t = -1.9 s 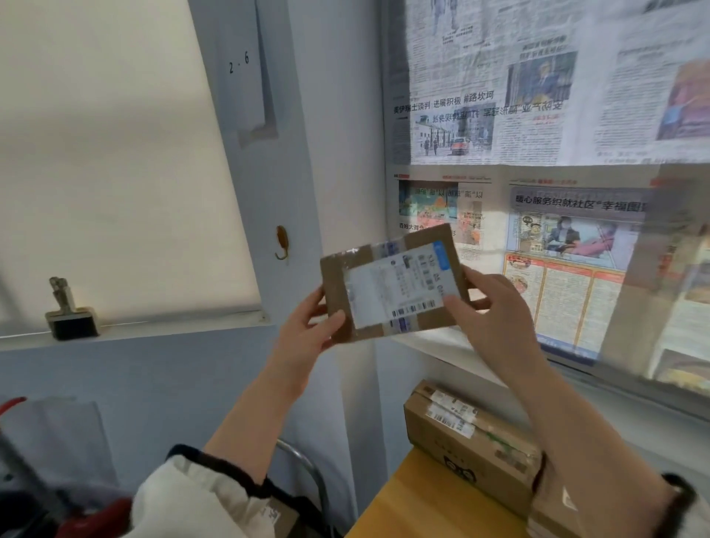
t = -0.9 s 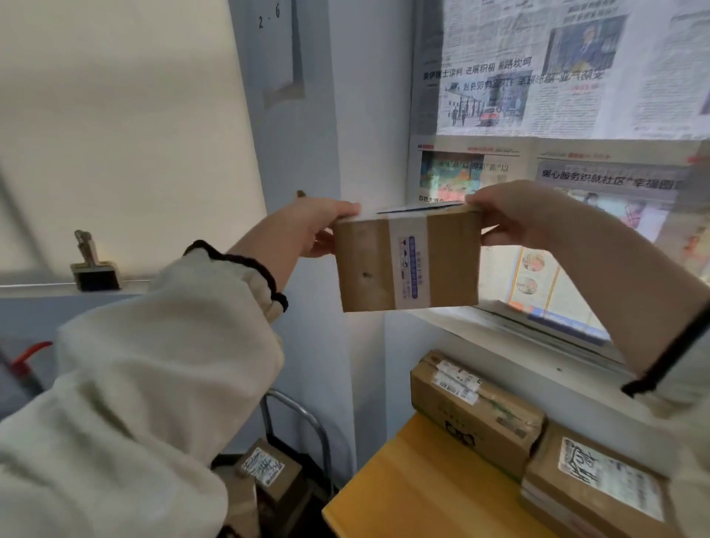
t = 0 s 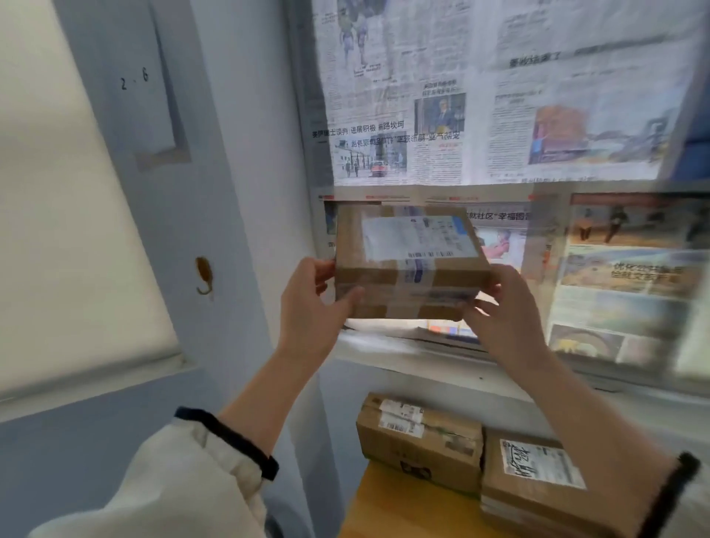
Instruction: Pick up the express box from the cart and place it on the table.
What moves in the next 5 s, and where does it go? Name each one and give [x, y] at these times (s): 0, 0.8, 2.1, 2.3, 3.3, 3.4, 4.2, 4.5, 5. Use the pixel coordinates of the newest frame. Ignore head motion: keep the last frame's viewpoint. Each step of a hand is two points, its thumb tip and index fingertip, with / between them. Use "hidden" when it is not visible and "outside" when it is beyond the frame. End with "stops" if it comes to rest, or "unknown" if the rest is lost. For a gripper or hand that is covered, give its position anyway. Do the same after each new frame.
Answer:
cardboard box with blue-printed tape and blue-cornered label: [410, 261] outside outside outside outside outside stops
left hand: [362, 288]/[341, 269] [692, 443]/[676, 433] outside outside outside outside outside outside outside
right hand: [459, 303]/[470, 276] outside outside outside outside outside outside outside outside

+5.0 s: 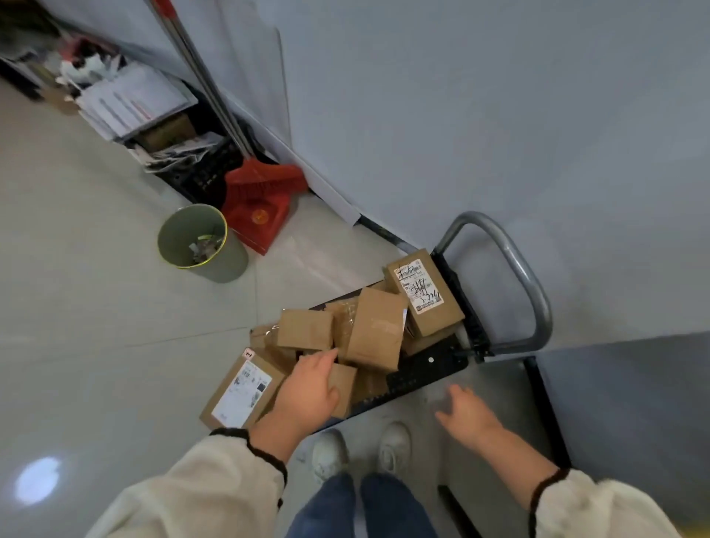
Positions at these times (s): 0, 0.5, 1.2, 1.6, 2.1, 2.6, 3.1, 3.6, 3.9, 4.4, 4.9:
cardboard box with pale yellow label: [376, 328] [376, 329] [380, 314] [404, 198] hidden hidden hidden hidden hidden hidden hidden
left hand: [337, 382]/[336, 342] [387, 312]/[389, 279] [382, 284]/[374, 261] [345, 192]/[324, 156] unknown
right hand: [434, 411]/[443, 389] [408, 355]/[401, 371] [399, 337]/[402, 338] [448, 247]/[466, 222] unknown

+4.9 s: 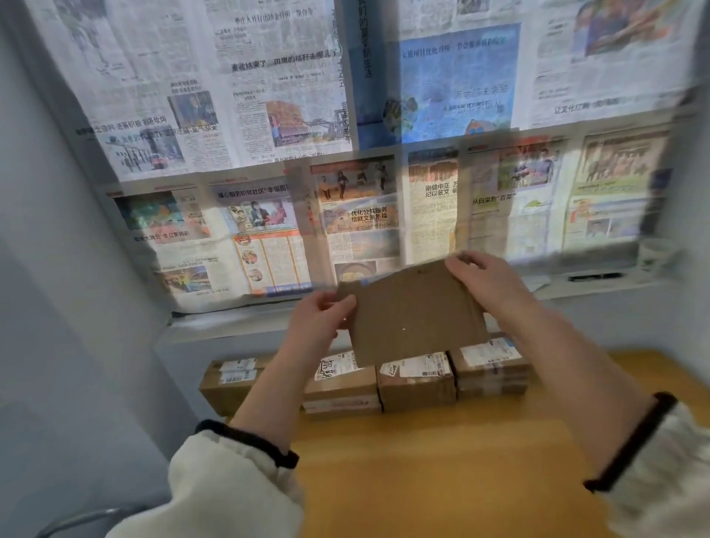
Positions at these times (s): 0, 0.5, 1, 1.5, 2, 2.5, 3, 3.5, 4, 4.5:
cardboard box with pale yellow label: [413, 313] [451, 349] [550, 310] [597, 318] [568, 340] [556, 344] [555, 345] [555, 345] hidden hidden
left hand: [353, 297]/[350, 298] [398, 292]/[387, 308] [532, 266]/[515, 277] [613, 266]/[595, 271] [533, 344]/[533, 347] [529, 347]/[514, 346] [513, 338]/[493, 326] [342, 413]/[315, 402] outside outside
right hand: [444, 253]/[447, 256] [478, 299]/[486, 319] [577, 281]/[573, 301] [608, 313]/[601, 327] [593, 339]/[597, 330] [582, 350]/[585, 338] [553, 334]/[551, 311] [420, 374]/[406, 357] outside outside

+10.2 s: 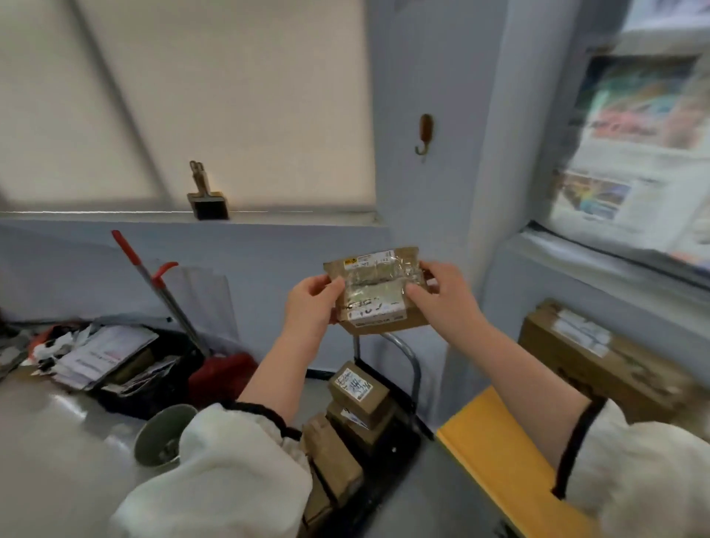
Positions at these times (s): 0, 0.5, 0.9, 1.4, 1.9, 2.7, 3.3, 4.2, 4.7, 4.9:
small cardboard box with clear tape and handwritten label: [376, 291] outside outside hidden hidden hidden hidden hidden hidden hidden
left hand: [339, 280]/[339, 279] outside/[691, 362] outside unknown
right hand: [408, 284]/[408, 282] outside unknown

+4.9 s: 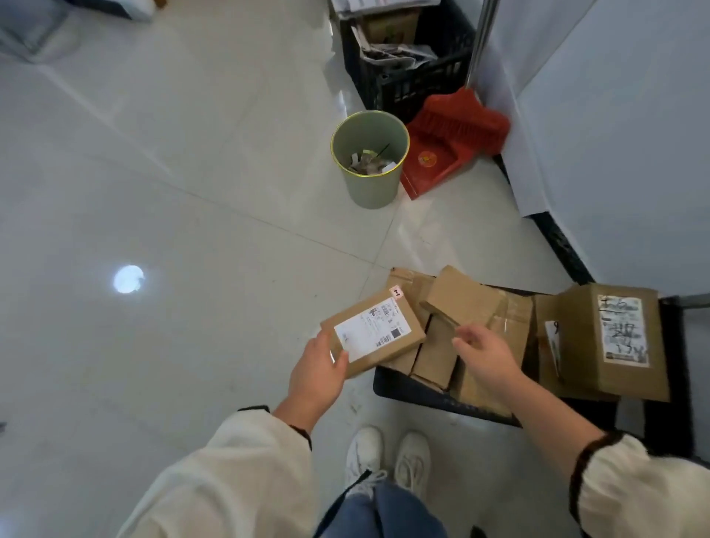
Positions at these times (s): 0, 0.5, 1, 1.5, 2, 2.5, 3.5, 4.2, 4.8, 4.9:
cardboard box with white label and pink corner sticker: [373, 331] [378, 329] [393, 249] hidden hidden hidden hidden hidden hidden hidden
left hand: [345, 349]/[333, 328] [353, 357]/[331, 324] [318, 298]/[296, 251] unknown
right hand: [452, 339]/[453, 326] [402, 329]/[414, 306] [450, 271]/[472, 208] unknown

